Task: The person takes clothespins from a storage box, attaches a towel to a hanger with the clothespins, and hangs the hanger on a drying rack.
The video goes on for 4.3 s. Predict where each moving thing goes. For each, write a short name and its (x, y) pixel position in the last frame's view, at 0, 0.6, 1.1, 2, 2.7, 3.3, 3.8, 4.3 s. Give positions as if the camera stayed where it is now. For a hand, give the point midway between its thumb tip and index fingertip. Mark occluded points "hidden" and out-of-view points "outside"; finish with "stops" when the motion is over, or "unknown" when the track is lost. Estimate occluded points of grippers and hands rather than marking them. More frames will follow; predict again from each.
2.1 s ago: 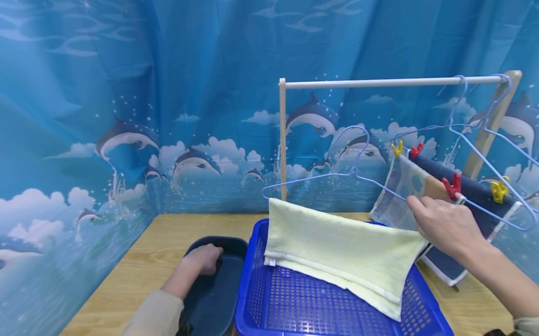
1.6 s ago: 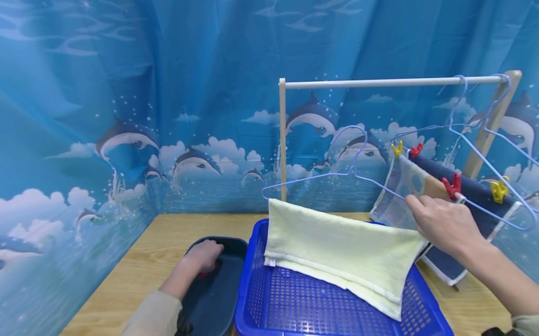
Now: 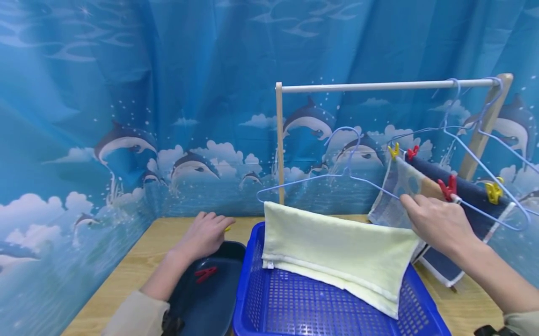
yellow clothespin: (227, 229) (233, 225) (246, 222) (261, 212) (266, 206) (271, 206) stops
left hand: (229, 227) (237, 223) (249, 224) (261, 217) (270, 203) stops

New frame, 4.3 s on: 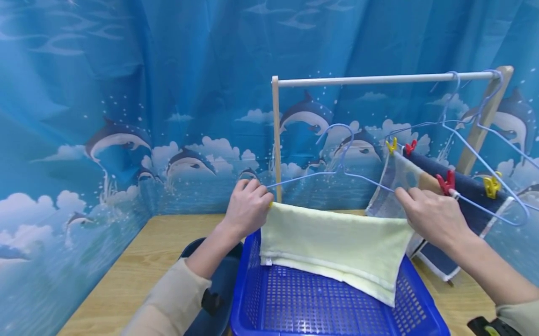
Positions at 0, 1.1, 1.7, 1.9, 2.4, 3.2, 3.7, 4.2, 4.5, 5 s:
left hand: (268, 202) (269, 205) (268, 207) (270, 206) (270, 207) (229, 222) (212, 252) (209, 259) (208, 262) (207, 273)
right hand: (406, 202) (406, 192) (408, 188) (408, 190) (405, 195) (404, 197) stops

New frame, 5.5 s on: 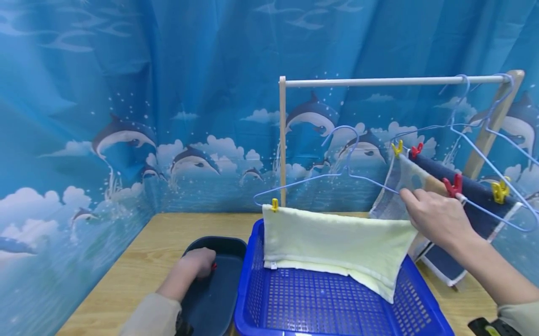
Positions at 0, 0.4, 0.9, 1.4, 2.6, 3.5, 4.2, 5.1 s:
red clothespin: (214, 266) (218, 263) (222, 252) (224, 242) (227, 230) (259, 218) (294, 208) (338, 208)

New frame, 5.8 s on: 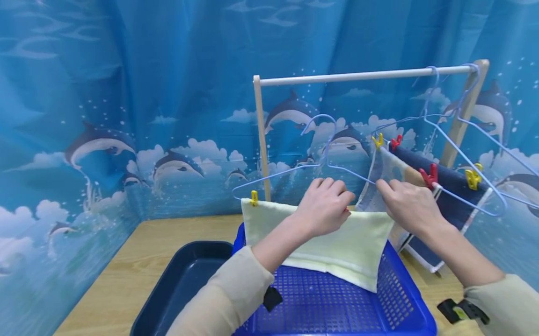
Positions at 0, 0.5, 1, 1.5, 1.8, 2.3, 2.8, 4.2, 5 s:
pale yellow towel: (316, 245) (316, 243) (315, 239) (316, 238) (316, 238) (316, 239) (316, 237) (333, 227) (355, 216)
light blue wire hanger: (323, 167) (323, 167) (323, 167) (324, 167) (325, 168) (325, 168) (325, 167) (347, 148) (386, 131)
yellow clothespin: (254, 198) (254, 197) (255, 197) (256, 197) (257, 197) (256, 198) (256, 197) (269, 176) (294, 159)
red clothespin: (347, 211) hidden hidden hidden hidden hidden hidden (387, 203) (422, 195)
left hand: (349, 205) (360, 206) (368, 209) (371, 209) (373, 211) (375, 213) (374, 214) (309, 199) (261, 187)
right hand: (384, 192) (382, 191) (383, 193) (384, 194) (386, 193) (386, 192) (386, 193) (409, 182) (456, 174)

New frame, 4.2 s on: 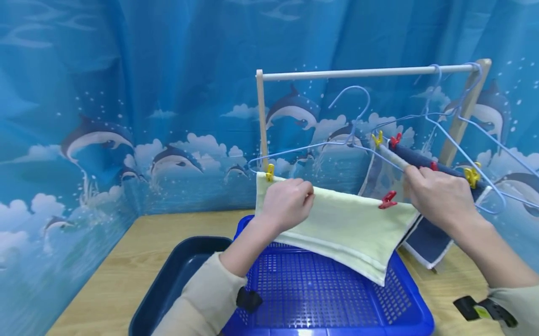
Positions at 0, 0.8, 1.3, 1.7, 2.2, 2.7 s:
pale yellow towel: (334, 224) (356, 213) (377, 205) (393, 191) (389, 185) (377, 192)
light blue wire hanger: (349, 146) (388, 129) (405, 118) (420, 104) (407, 106) (387, 116)
yellow clothespin: (270, 173) (296, 155) (316, 141) (331, 127) (332, 127) (325, 136)
red clothespin: (388, 201) (423, 193) (442, 188) (452, 174) (442, 169) (420, 174)
left hand: (311, 196) (263, 184) (271, 180) stops
right hand: (411, 180) (458, 172) (483, 169) (498, 158) (478, 153) (452, 158)

